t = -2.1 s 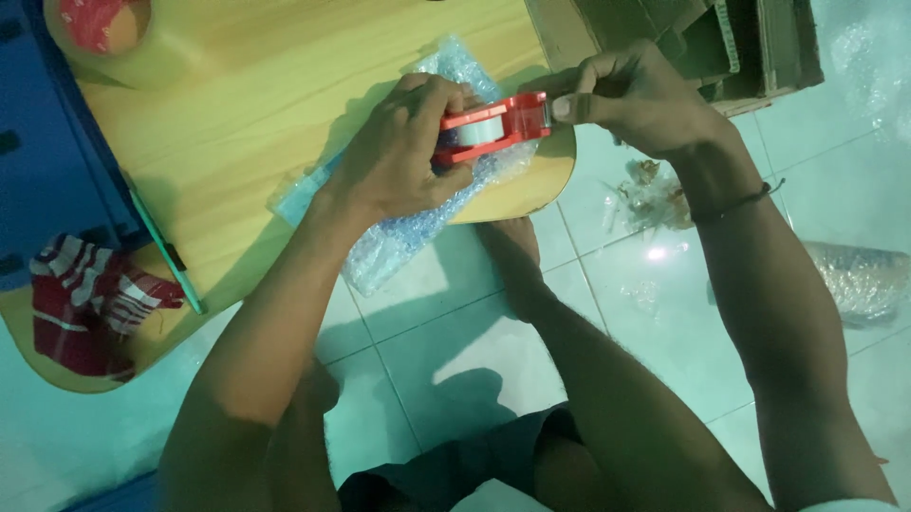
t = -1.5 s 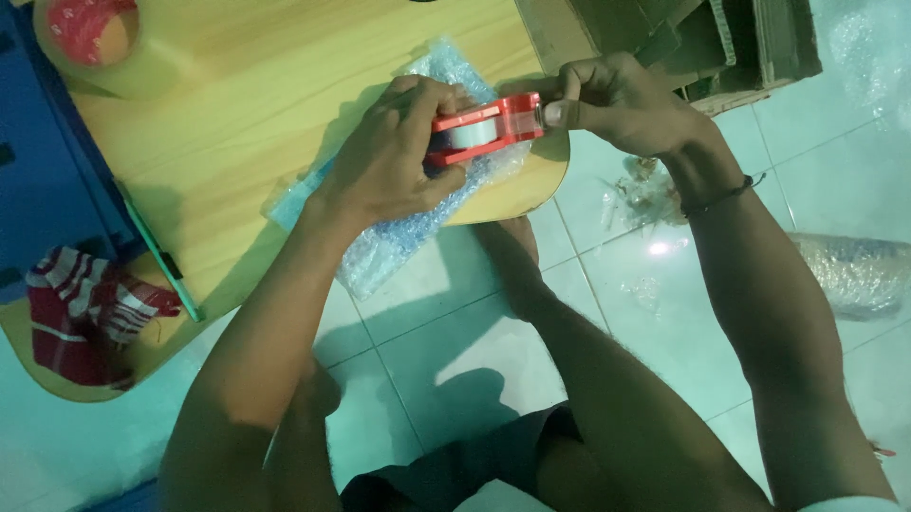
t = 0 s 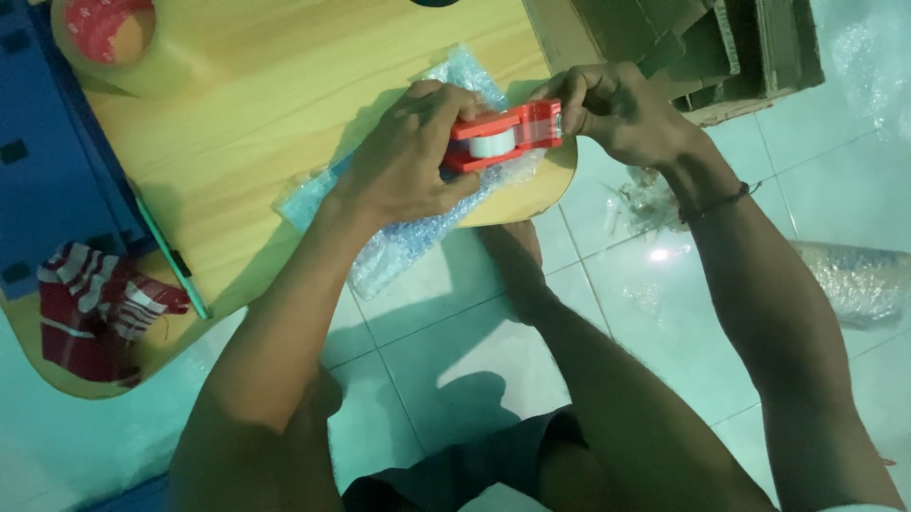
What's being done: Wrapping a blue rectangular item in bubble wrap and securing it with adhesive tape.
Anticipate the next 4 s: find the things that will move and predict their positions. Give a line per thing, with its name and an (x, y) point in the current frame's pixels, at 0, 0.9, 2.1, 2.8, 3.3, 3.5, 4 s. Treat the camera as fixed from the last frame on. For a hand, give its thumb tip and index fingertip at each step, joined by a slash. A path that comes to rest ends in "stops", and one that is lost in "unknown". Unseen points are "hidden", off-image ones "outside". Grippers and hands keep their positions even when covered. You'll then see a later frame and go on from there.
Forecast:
red tape dispenser: (503, 138) (501, 147) (342, 31) (329, 44) stops
left hand: (471, 169)/(470, 117) (475, 172)/(475, 127) (381, 75)/outside (506, 117)/(501, 110) (445, 95)/(451, 98) (448, 112)/(459, 113) (430, 95)/(444, 113)
right hand: (557, 132)/(571, 131) (607, 96)/(607, 20) (523, 192)/(548, 118) (527, 175)/(575, 84) (507, 173)/(529, 155) (505, 179)/(495, 62) (507, 171)/(476, 106)

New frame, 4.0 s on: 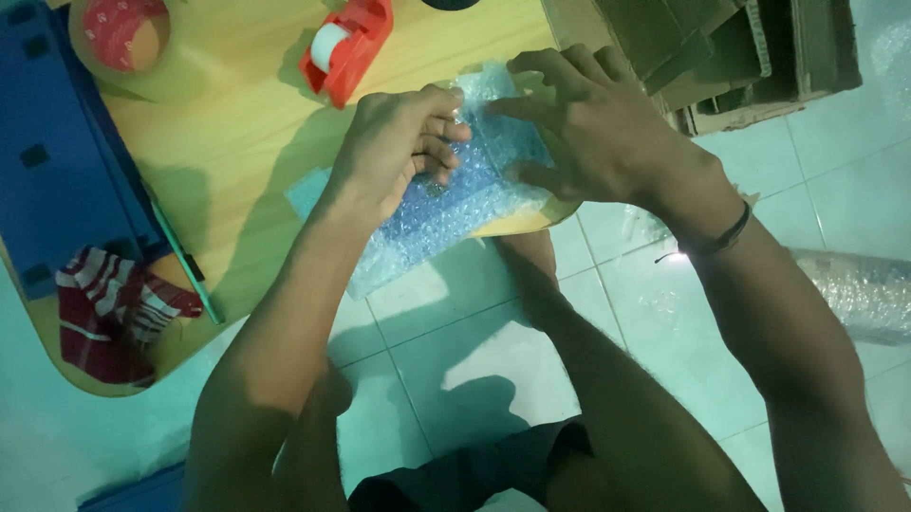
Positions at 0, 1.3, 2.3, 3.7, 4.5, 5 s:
red tape dispenser: (346, 47) (346, 47) (346, 47) (372, 122) (381, 127) (401, 139)
blue item in bubble wrap: (431, 182) (437, 180) (429, 182) (432, 202) stops
left hand: (450, 98)/(464, 115) (452, 111)/(457, 120) (434, 155)/(477, 97) (354, 158)/(330, 97) (347, 174)/(311, 78) (362, 174)/(344, 84)
right hand: (527, 174)/(497, 107) (525, 167)/(493, 104) (538, 172)/(502, 113) (418, 135)/(399, 76) (518, 138)/(528, 133) (526, 151)/(529, 147)

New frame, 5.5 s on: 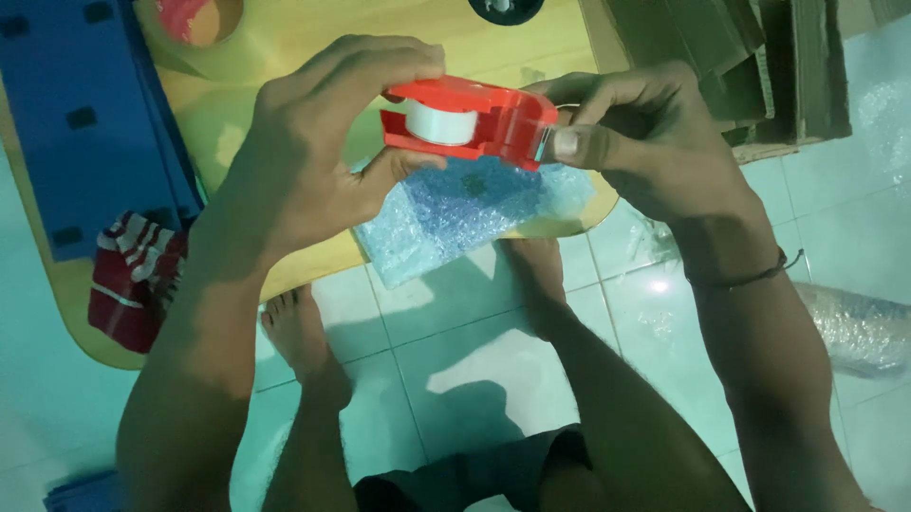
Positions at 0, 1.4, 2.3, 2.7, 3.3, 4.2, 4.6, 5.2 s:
red tape dispenser: (467, 121) (463, 131) (446, 107) (331, 77) (334, 90) stops
left hand: (414, 152)/(431, 60) (431, 159)/(436, 76) (428, 151)/(414, 69) (333, 112)/(310, 64) (528, 167)/(556, 137) (540, 143)/(542, 146) (524, 190)/(538, 180) (528, 190)/(545, 183)
right hand: (564, 156)/(575, 155) (553, 164)/(606, 167) (609, 117)/(642, 122) (680, 127)/(646, 150) (626, 128)/(614, 174) (536, 234)/(548, 194) (537, 237)/(545, 195) (540, 245)/(544, 200)

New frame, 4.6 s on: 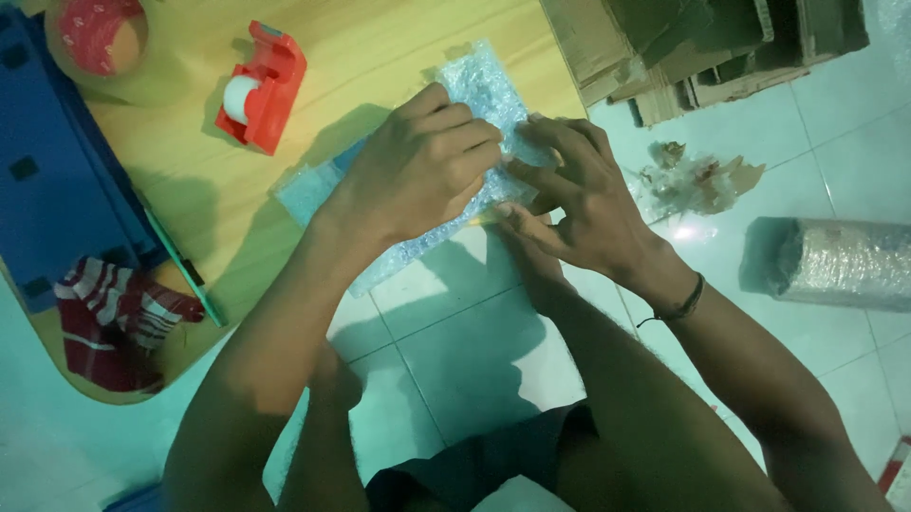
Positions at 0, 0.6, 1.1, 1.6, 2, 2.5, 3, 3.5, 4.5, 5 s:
left hand: (478, 165)/(490, 153) (481, 165)/(498, 155) (469, 179)/(484, 171) (452, 171)/(473, 164) (423, 191)/(460, 177) (424, 203)/(481, 161) (417, 190)/(452, 166) (468, 189)/(471, 136) (343, 245)/(359, 228) (352, 245)/(369, 224)
right hand: (504, 212)/(505, 166) (508, 220)/(506, 171) (515, 215)/(519, 130) (521, 156)/(502, 139) (513, 166)/(507, 134) (511, 165)/(509, 138) (513, 167)/(497, 134) (486, 222)/(488, 161) (527, 194)/(498, 195) (516, 246)/(506, 195)

